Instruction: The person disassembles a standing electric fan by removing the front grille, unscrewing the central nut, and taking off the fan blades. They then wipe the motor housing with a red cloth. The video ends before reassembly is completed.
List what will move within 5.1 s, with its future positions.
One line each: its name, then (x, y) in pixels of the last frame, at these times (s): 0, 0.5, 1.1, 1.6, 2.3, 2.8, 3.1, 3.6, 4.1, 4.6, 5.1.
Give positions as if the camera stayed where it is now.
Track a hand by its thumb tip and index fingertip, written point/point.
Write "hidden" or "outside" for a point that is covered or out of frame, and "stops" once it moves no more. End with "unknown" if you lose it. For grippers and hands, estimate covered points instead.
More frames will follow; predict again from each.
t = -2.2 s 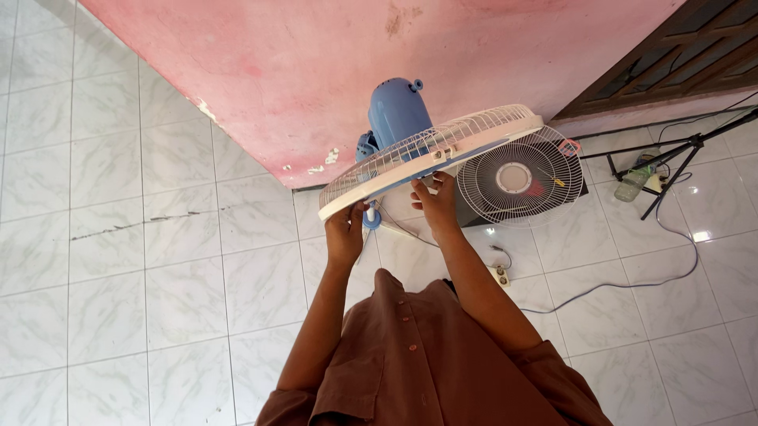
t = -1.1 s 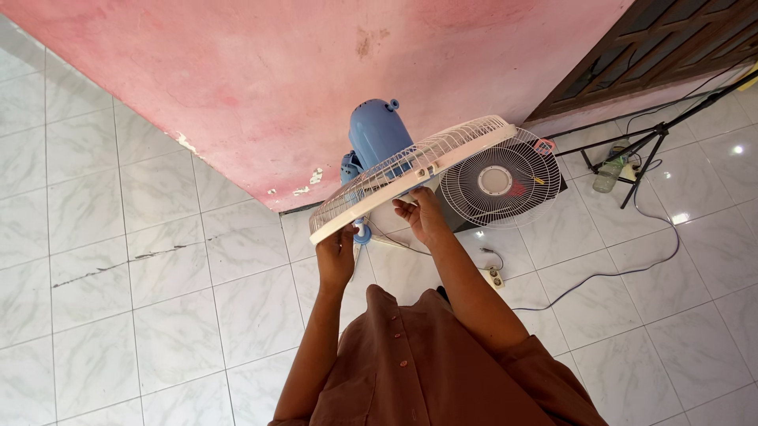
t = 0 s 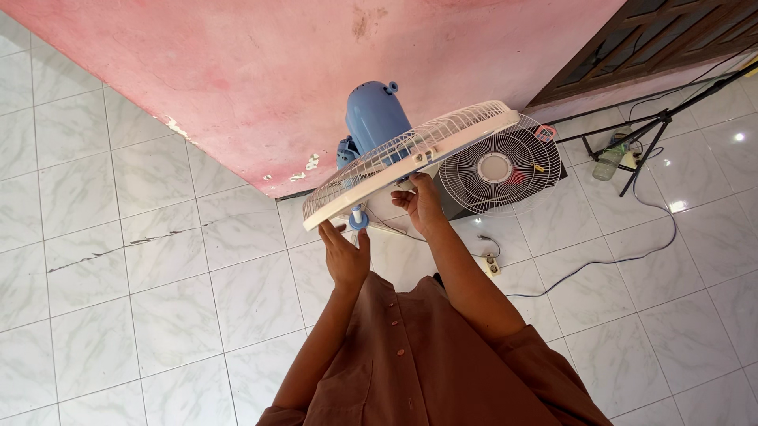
grey-white plastic blade nut: (404, 186) (404, 186) (404, 186) (403, 179) (406, 184) (407, 186) (403, 186) (406, 185) (406, 188) (412, 189) (496, 219)
left hand: (362, 232)/(321, 215) (386, 227)/(376, 196) (381, 219)/(362, 198) (383, 193)/(377, 175) (381, 190)/(377, 184) (377, 192)/(376, 184) (377, 189)/(374, 191) (374, 190)/(371, 187) (374, 192)/(373, 192) (374, 193)/(371, 193) (376, 204)/(374, 207)
right hand: (414, 174)/(410, 175) (412, 175)/(408, 175) (410, 174)/(409, 175) (418, 169)/(398, 178) (422, 177)/(399, 190) (394, 194)/(413, 180) (411, 180)/(398, 191) (414, 193)/(418, 187) (401, 203)/(412, 187) (412, 195)/(412, 190) (493, 218)/(495, 216)

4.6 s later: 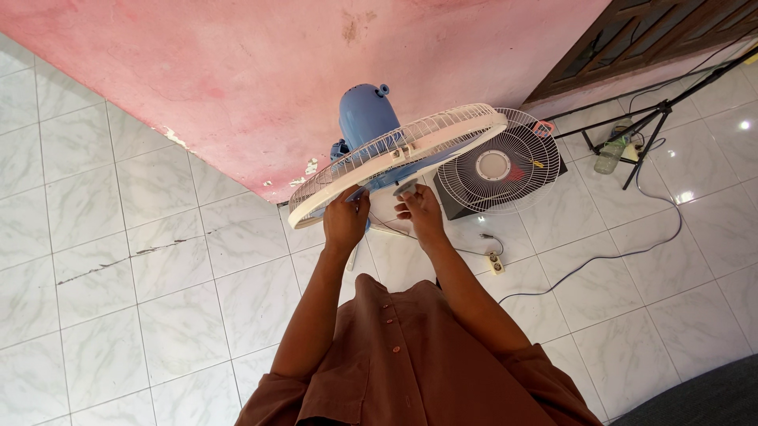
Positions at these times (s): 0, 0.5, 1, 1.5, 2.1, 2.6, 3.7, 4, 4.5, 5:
grey-white plastic blade nut: (406, 188) (497, 215) (542, 213) (553, 183) hidden hidden (293, 333) (293, 333) (293, 333) (299, 315)
left hand: (366, 194)/(363, 194) (369, 205)/(368, 207) (468, 215)/(464, 216) (495, 209)/(488, 212) (499, 203)/(492, 204) (441, 202)/(447, 205) (278, 342)/(286, 349) (297, 348)/(300, 357) (320, 334)/(312, 334) (323, 311)/(311, 301)
right hand: (406, 194)/(407, 189) (491, 214)/(493, 212) (532, 213)/(534, 217) (554, 190)/(554, 188) (557, 191)/(553, 192) (555, 185)/(550, 187) (403, 268)/(399, 265) (372, 284)/(368, 280) (348, 297)/(345, 290) (344, 293)/(342, 288)

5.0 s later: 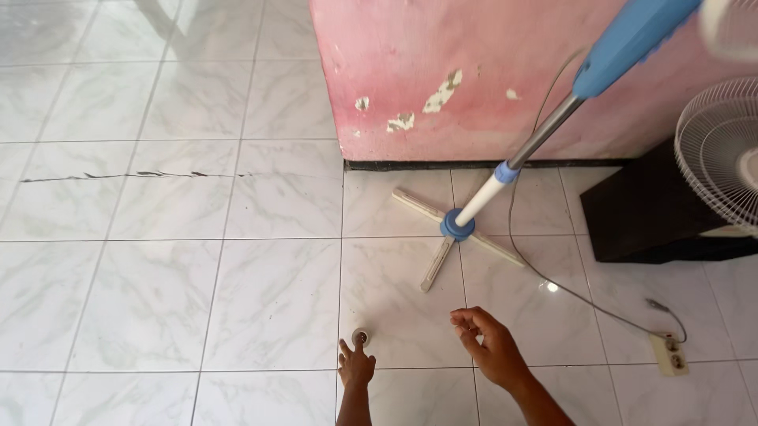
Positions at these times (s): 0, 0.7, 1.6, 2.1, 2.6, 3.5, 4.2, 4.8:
grey-white plastic blade nut: (360, 337) (393, 322) hidden hidden outside outside outside outside
left hand: (371, 358)/(357, 332) (393, 336)/(384, 322) unknown
right hand: (457, 331)/(453, 320) (504, 337)/(496, 322) unknown

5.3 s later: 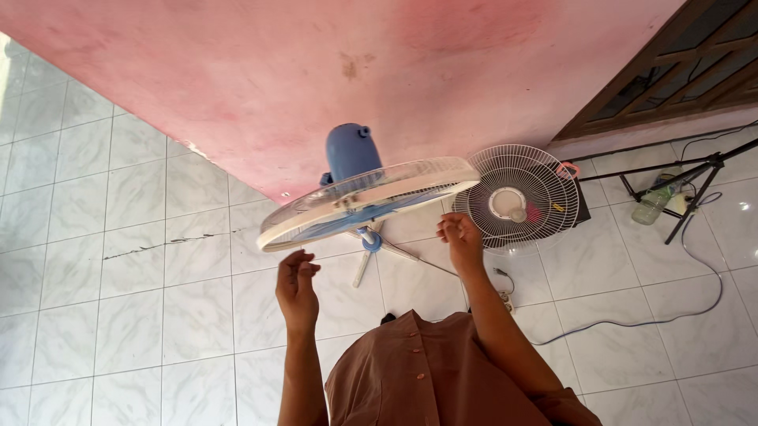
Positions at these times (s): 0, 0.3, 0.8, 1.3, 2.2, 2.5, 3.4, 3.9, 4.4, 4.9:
left hand: (306, 265)/(306, 254) (299, 247)/(292, 234) (317, 230)/(326, 221) (315, 231)/(324, 222) (333, 252)/(331, 228) (333, 264)/(334, 232) (331, 234)/(330, 214) (330, 242)/(335, 221) (270, 239)/(306, 202) (314, 259)/(311, 212)
right hand: (446, 224)/(444, 220) (386, 235)/(399, 213) (366, 223)/(376, 191) (361, 223)/(373, 201) (362, 229)/(373, 207) (364, 230)/(379, 219) (367, 225)/(374, 200) (369, 221)/(377, 207) stops

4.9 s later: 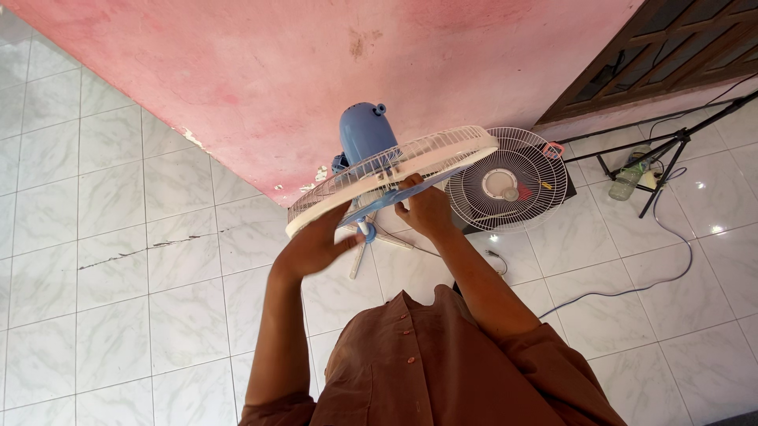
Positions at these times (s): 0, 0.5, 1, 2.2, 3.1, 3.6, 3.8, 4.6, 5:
translucent blue fan blade: (392, 198) (389, 197) (394, 201) (534, 218) (521, 200) (507, 190) (509, 189) (504, 184) (504, 184)
left hand: (363, 239)/(353, 192) (326, 182)/(330, 165) (320, 183)/(328, 167) (384, 209)/(350, 170) (536, 223)/(527, 210) (510, 255)/(502, 243) (509, 254)/(499, 244) (546, 201)/(544, 190) (421, 223)/(419, 213)
right hand: (397, 203)/(404, 189) (391, 205)/(402, 184) (394, 207)/(413, 191) (552, 224)/(553, 223) (547, 186)/(539, 192) (531, 178)/(525, 183) (532, 176)/(527, 181) (551, 175)/(546, 174) (496, 173)/(491, 172)

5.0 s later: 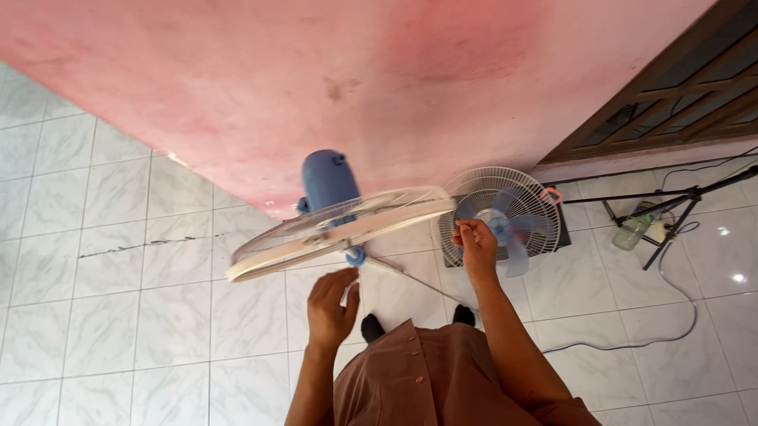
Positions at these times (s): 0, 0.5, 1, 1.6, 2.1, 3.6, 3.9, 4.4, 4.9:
left hand: (355, 286)/(354, 276) (229, 263)/(212, 244) (229, 266)/(223, 248) stops
right hand: (462, 228)/(458, 226) (324, 235)/(346, 209) (325, 224)/(349, 209) (332, 216)/(345, 214) (324, 227)/(335, 223) (330, 228)/(342, 220) (328, 233)/(341, 223) (329, 227)/(344, 218) (336, 220)/(345, 213)

